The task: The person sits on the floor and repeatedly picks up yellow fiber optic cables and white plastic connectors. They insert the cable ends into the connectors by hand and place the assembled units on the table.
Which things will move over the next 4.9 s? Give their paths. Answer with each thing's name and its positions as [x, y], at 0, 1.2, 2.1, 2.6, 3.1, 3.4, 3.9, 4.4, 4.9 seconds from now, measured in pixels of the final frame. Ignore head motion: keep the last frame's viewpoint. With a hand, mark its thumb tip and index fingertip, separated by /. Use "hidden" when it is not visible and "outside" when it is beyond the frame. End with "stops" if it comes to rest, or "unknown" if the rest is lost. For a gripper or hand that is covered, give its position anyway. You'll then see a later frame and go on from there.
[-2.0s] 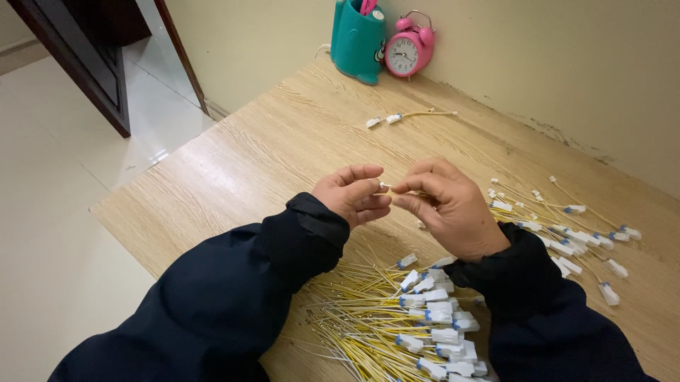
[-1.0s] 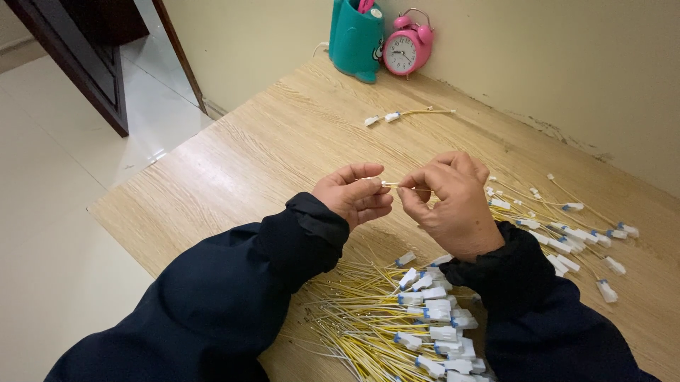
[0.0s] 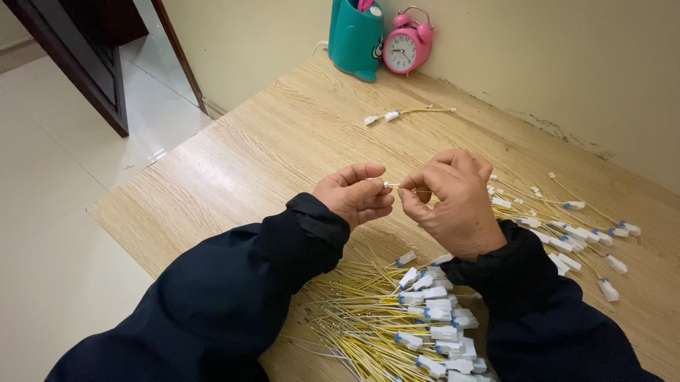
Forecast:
yellow cable with white-blue plug: [420, 191] [449, 186] hidden hidden hidden hidden hidden hidden hidden
small white connector: [386, 184] [417, 187] [416, 189] hidden hidden hidden hidden hidden hidden
yellow cable with white-blue plug: [379, 270] [379, 270] [391, 261] [436, 219] [412, 212] [407, 207] [416, 189] [399, 201] [411, 194]
left hand: [381, 183]/[381, 171] [382, 196]/[387, 185] [373, 273]/[371, 265] [383, 264]/[374, 207] [418, 223]/[414, 204] [397, 208]/[394, 213] [369, 186]/[365, 197] [384, 196]/[383, 195] [388, 193]/[385, 194]
right hand: [403, 188]/[405, 190] [426, 189]/[431, 181] [417, 246]/[417, 241] [467, 206]/[458, 198] [440, 208]/[433, 198] [445, 202]/[440, 192] [469, 191]/[465, 175] [400, 198]/[396, 205] [408, 187]/[404, 191]

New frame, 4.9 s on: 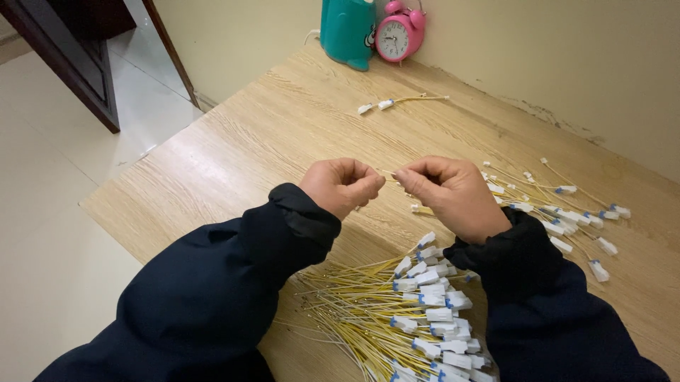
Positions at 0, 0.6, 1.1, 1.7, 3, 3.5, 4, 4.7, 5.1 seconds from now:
yellow cable with white-blue plug: [402, 180] [399, 184] [396, 177] [399, 188] [404, 196] [404, 196] [418, 184] stops
left hand: [380, 181]/[377, 182] [377, 185]/[372, 177] [368, 171]/[368, 164] [369, 173]/[373, 166] [372, 179]/[377, 169] [373, 182]/[378, 172] stops

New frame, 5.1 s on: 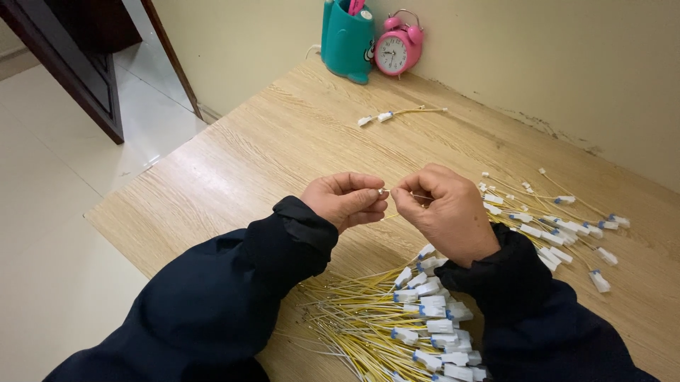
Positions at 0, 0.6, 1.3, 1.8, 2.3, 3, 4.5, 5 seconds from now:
yellow cable with white-blue plug: [419, 196] [410, 199] [402, 190] [410, 190] [412, 192] [412, 193] [417, 183] hidden
small white connector: [381, 191] [381, 189] [375, 186] [378, 188] [379, 189] [380, 191] [382, 188] [400, 193]
left hand: [377, 194]/[381, 184] [377, 193]/[379, 183] [372, 187]/[373, 178] [372, 189]/[372, 176] [372, 190]/[372, 176] [375, 194]/[374, 177] [370, 196]/[368, 180] [387, 243]/[393, 230]
right hand: [398, 191]/[396, 194] [395, 187]/[390, 188] [389, 195]/[387, 195] [392, 191]/[393, 194] [393, 192]/[393, 192] [398, 190]/[400, 198] [409, 184]/[409, 184] [424, 260]/[419, 248]

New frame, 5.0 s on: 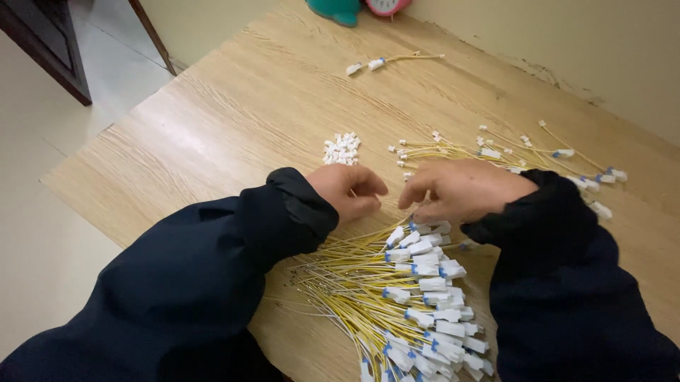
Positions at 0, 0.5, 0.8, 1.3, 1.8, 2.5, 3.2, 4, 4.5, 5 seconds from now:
yellow cable with white-blue plug: [389, 230] [397, 219] [401, 194] [405, 154] [405, 151] [426, 128] [428, 127] [388, 158] stops
left hand: [378, 203]/[384, 189] [382, 232]/[384, 211] [395, 201]/[396, 185] [397, 160]/[399, 158] [399, 157]/[399, 158] [372, 145]/[370, 153] [373, 148]/[373, 147] [377, 162]/[374, 154] [374, 157]/[373, 149] [344, 144]/[342, 126]
right hand: [416, 219]/[411, 207] [408, 216]/[414, 212] [417, 186]/[412, 188] [416, 155]/[407, 148] [414, 152]/[404, 147] [495, 110]/[486, 107] [498, 112]/[492, 105] [387, 159]/[379, 160] [384, 158]/[384, 160] [391, 155]/[388, 154]

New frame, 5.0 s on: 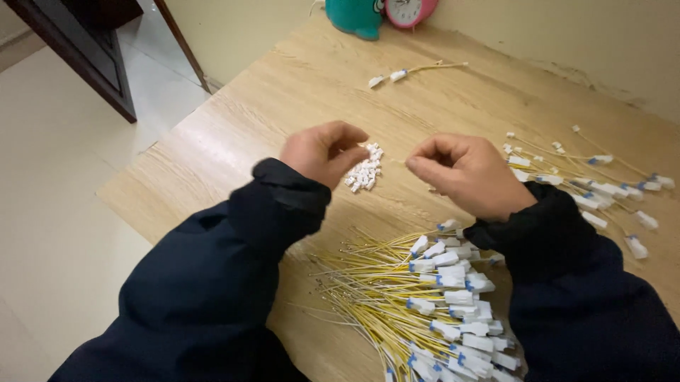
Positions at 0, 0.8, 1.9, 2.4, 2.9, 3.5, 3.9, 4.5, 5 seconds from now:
yellow cable with white-blue plug: [409, 164] [410, 166] [424, 170] [427, 167] [427, 167] [428, 166] [427, 166] [426, 168] [423, 171]
left hand: [367, 154]/[365, 137] [358, 187]/[355, 182] [382, 171]/[383, 156] [381, 165]/[383, 154] [384, 167]/[383, 153] [384, 167]/[383, 151] [381, 164]/[381, 151] [383, 168]/[381, 153] [386, 169]/[383, 155]

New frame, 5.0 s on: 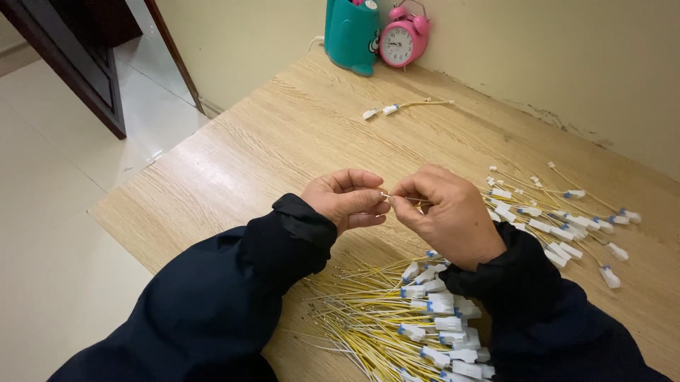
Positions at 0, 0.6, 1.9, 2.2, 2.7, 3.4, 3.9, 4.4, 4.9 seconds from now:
yellow cable with white-blue plug: [414, 199] [404, 196] [412, 189] [412, 189] [411, 195] [430, 199] [435, 199] hidden hidden
small white connector: [385, 195] [374, 183] [381, 187] [382, 189] [384, 192] [394, 196] [394, 196] hidden hidden
yellow cable with white-blue plug: [403, 264] [403, 264] [403, 264] [403, 264] [403, 264] [403, 264] [401, 265] [413, 235] [438, 226]
left hand: [379, 197]/[377, 183] [372, 187]/[370, 174] [374, 189]/[374, 175] [376, 191]/[376, 177] [379, 194]/[380, 180] [396, 258]/[397, 244] [386, 263]/[382, 257] [410, 224]/[411, 221] [390, 218]/[387, 209]
right hand: [394, 195]/[393, 198] [386, 197]/[385, 195] [395, 190]/[394, 190] [396, 189]/[394, 191] [393, 191]/[393, 194] [415, 215]/[416, 205] [429, 258]/[433, 250] [432, 227]/[428, 224] [484, 213]/[471, 203]

